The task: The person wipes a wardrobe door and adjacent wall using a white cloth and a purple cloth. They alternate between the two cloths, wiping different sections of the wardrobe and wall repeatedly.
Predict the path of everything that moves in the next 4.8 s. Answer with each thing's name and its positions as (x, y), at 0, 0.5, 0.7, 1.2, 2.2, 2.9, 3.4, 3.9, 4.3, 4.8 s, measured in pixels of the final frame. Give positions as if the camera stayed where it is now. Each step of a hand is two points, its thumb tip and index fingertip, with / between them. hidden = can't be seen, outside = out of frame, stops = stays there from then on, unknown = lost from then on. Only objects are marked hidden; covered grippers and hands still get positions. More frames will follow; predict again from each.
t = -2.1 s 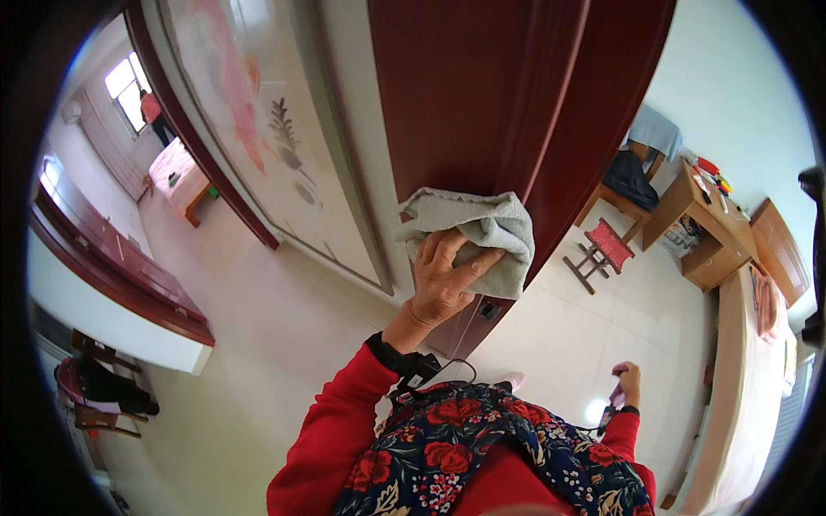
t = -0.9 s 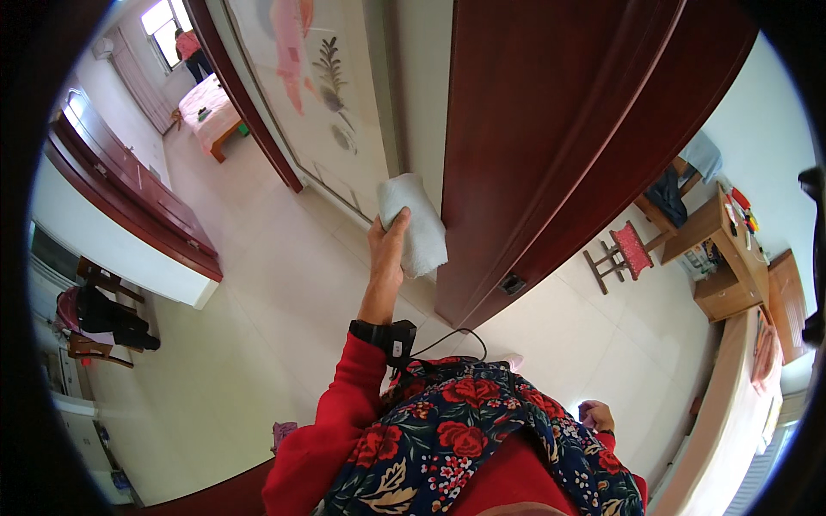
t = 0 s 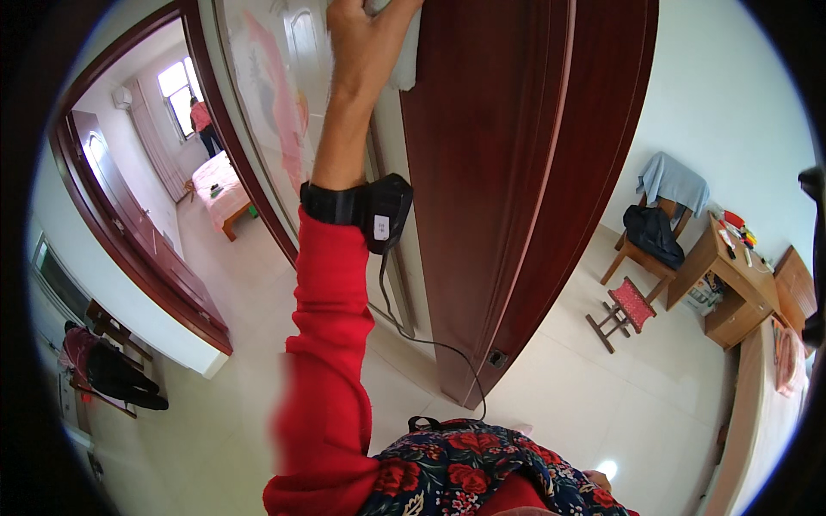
white cloth: (403, 45) (415, 130) (427, 215) (359, 67) (450, 136) (474, 167) (467, 318) (449, 356) (459, 380) (463, 357)
purple cloth: (585, 478) (583, 479) (580, 475) (585, 467) (587, 466) (585, 475) (591, 468) (597, 465) (601, 473) (592, 486)
left hand: outside (436, 158)/(421, 125) (441, 235)/(431, 207) (362, 58)/(342, 31) (453, 183)/(485, 147) (493, 206)/(514, 181) (460, 337)/(483, 329) (444, 367)/(457, 357) (449, 366)/(444, 362) (451, 334)/(453, 335)
right hand: (578, 481)/(576, 477) (579, 479)/(572, 474) (577, 483)/(570, 477) (583, 477)/(576, 467) (584, 475)/(578, 466) (585, 480)/(579, 476) (590, 468)/(583, 464) (597, 465)/(588, 461) (599, 474)/(592, 467) (588, 493)/(583, 490)

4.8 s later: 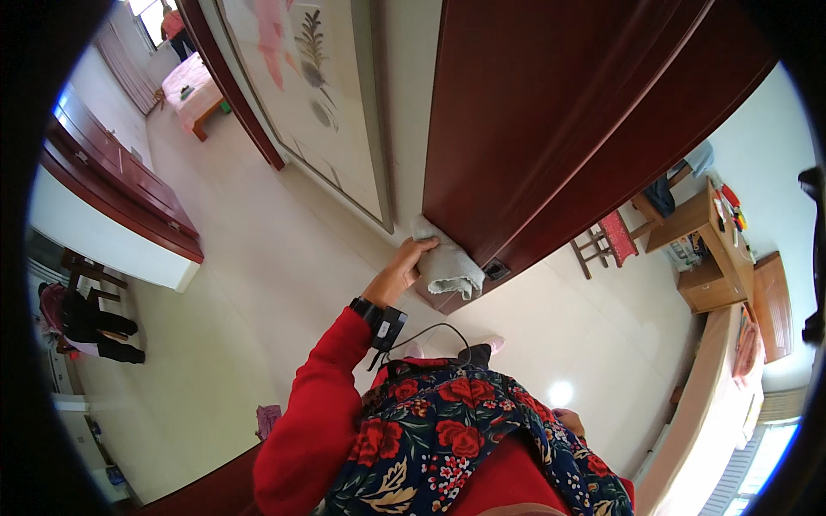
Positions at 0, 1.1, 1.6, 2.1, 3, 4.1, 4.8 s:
white cloth: (448, 264) (383, 223) (452, 256) (565, 268) (604, 306) (619, 310) (569, 303)
purple cloth: (558, 417) (536, 321) (488, 328) (575, 330) (595, 361) (607, 365) (578, 358)
left hand: (437, 238)/(439, 238) (364, 243)/(364, 208) (446, 314)/(457, 257) (401, 504)/(454, 489) unknown
right hand: (553, 423)/(549, 419) (505, 275)/(499, 258) (451, 320)/(442, 263) (566, 288)/(562, 264) (598, 321)/(598, 304) (615, 327)/(612, 312) (563, 332)/(564, 305)

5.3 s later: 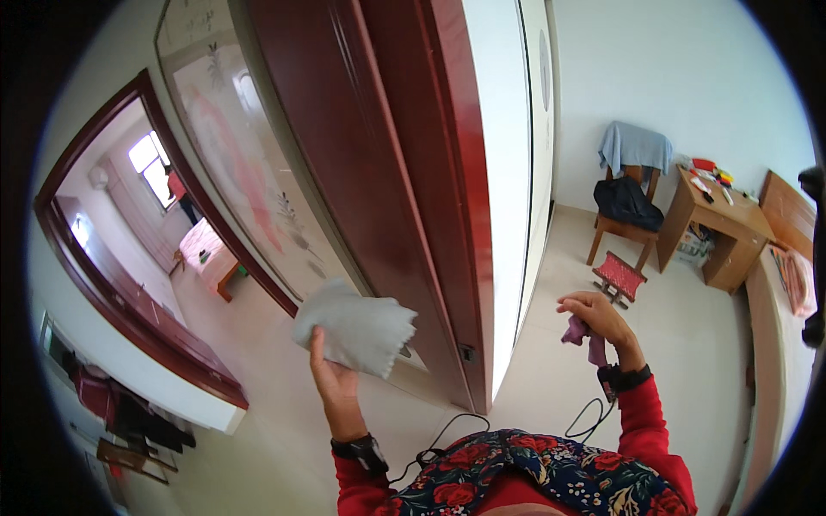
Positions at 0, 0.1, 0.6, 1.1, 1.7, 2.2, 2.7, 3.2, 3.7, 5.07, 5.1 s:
white cloth: (352, 329) (343, 335) (298, 309) hidden hidden (407, 63) (439, 247) (465, 335) (466, 381) (415, 249) (421, 267)
purple cloth: (583, 335) (598, 321) (676, 353) (651, 358) (645, 354) (634, 347) (641, 351) (658, 356) (689, 364) (661, 361) (660, 360)
left hand: (317, 330)/(323, 316) (315, 342)/(316, 327) (271, 331)/(263, 301) outside unknown
right hand: (569, 305)/(563, 308) (596, 287)/(585, 298) (679, 351)/(684, 342) (656, 346)/(649, 342) (656, 344)/(650, 341) (638, 340)/(635, 335) (645, 341)/(640, 336) (662, 347)/(657, 340) (694, 353)/(692, 349) (666, 349)/(661, 347) (665, 348)/(661, 346)

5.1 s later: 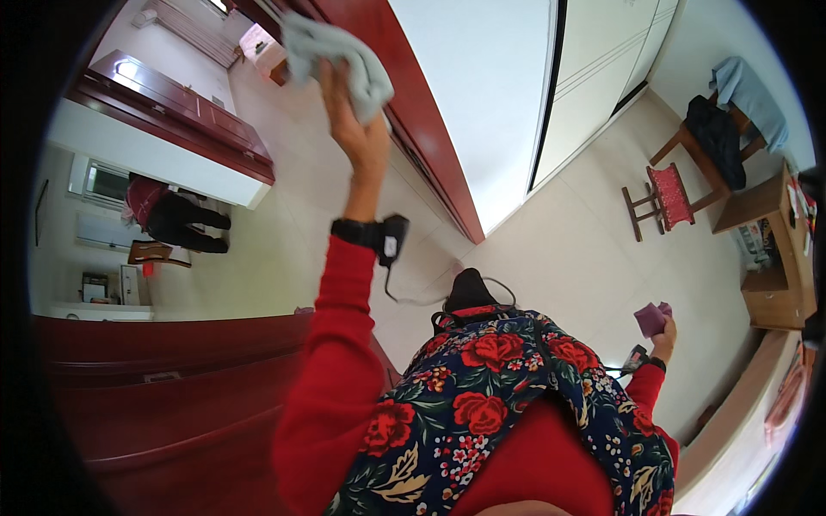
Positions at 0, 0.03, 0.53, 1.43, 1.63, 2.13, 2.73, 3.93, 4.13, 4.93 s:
white cloth: (338, 64) (350, 83) (400, 200) (479, 196) (478, 177) (366, 157) (202, 3) (373, 168) (354, 165) hidden
purple cloth: (652, 319) (651, 316) (634, 284) (648, 361) (647, 332) (643, 335) (641, 302) (645, 299) (646, 309) (642, 289)
left hand: (369, 79)/(338, 52) (380, 103)/(355, 78) (390, 205)/(384, 195) (469, 213)/(471, 204) (447, 179)/(459, 170) (336, 167)/(333, 148) outside (347, 165)/(346, 155) (339, 158)/(337, 151) unknown
right hand: (663, 312)/(661, 305) (663, 311)/(662, 303) (644, 277)/(642, 266) (661, 357)/(663, 347) (659, 326)/(662, 314) (657, 331)/(657, 321) (652, 297)/(654, 284) (654, 294)/(655, 283) (656, 305)/(657, 296) (653, 285)/(652, 279)

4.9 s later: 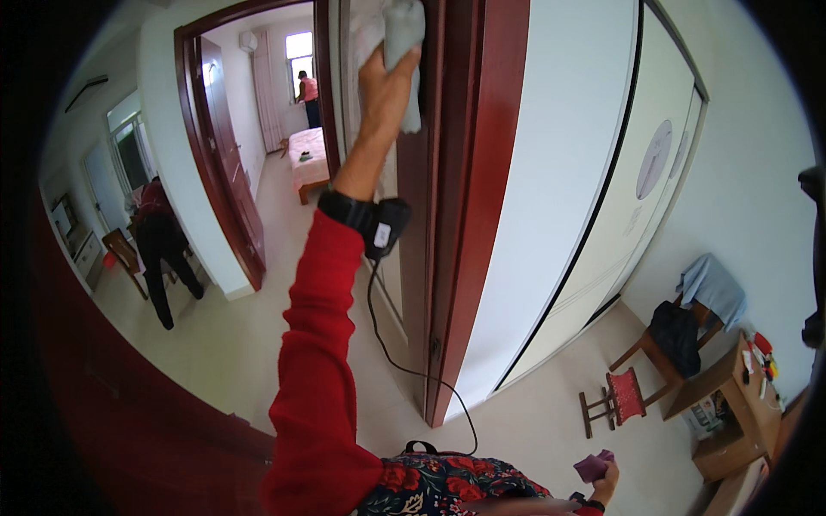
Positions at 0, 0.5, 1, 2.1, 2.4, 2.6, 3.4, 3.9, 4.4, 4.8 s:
white cloth: (404, 58) hidden hidden (406, 311) (380, 266) (356, 213) (443, 168) (430, 173) stops
purple cloth: (594, 466) (584, 485) (587, 463) (583, 460) (582, 463) (579, 455) (593, 436) (681, 362) (656, 309) (628, 258)
left hand: (417, 49)/(408, 39) outside outside (413, 302)/(405, 295) (363, 252)/(369, 253) (360, 225)/(338, 206) (452, 191)/(464, 174) (441, 196)/(451, 180) (436, 199)/(442, 179) (429, 195)/(442, 173)
right hand: (604, 461)/(604, 456) (595, 470)/(598, 462) (599, 458)/(601, 450) (591, 454)/(592, 442) (593, 459)/(593, 452) (593, 451)/(590, 447) (604, 435)/(599, 428) (688, 366)/(684, 356) (661, 302)/(659, 296) (635, 249)/(630, 246)

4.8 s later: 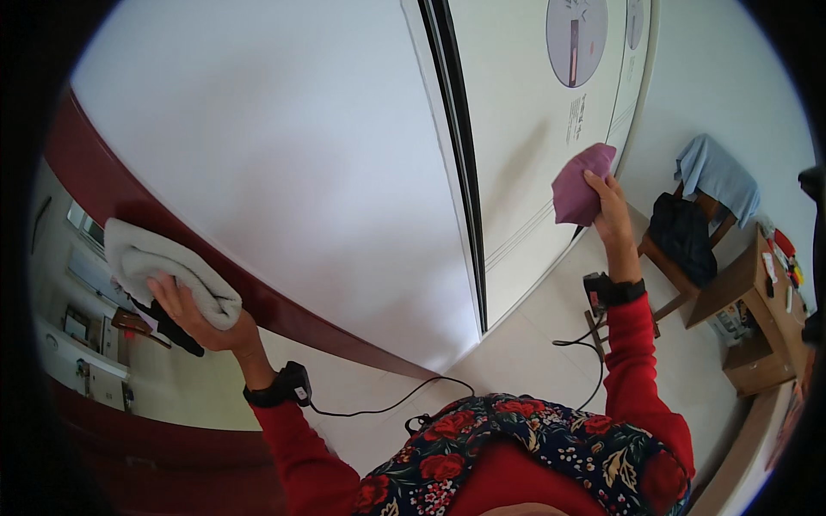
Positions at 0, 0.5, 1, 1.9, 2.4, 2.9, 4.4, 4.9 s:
purple cloth: (581, 184) (591, 2) outside hidden hidden hidden (482, 218) (487, 253)
left hand: (198, 281)/(172, 279) (201, 279)/(178, 273) (205, 290)/(187, 277) (214, 285)/(191, 281) (211, 292)/(185, 285) (204, 286)/(180, 283) (206, 280)/(186, 281) (201, 288)/(182, 279)
right hand: (588, 171)/(582, 164) outside outside unknown

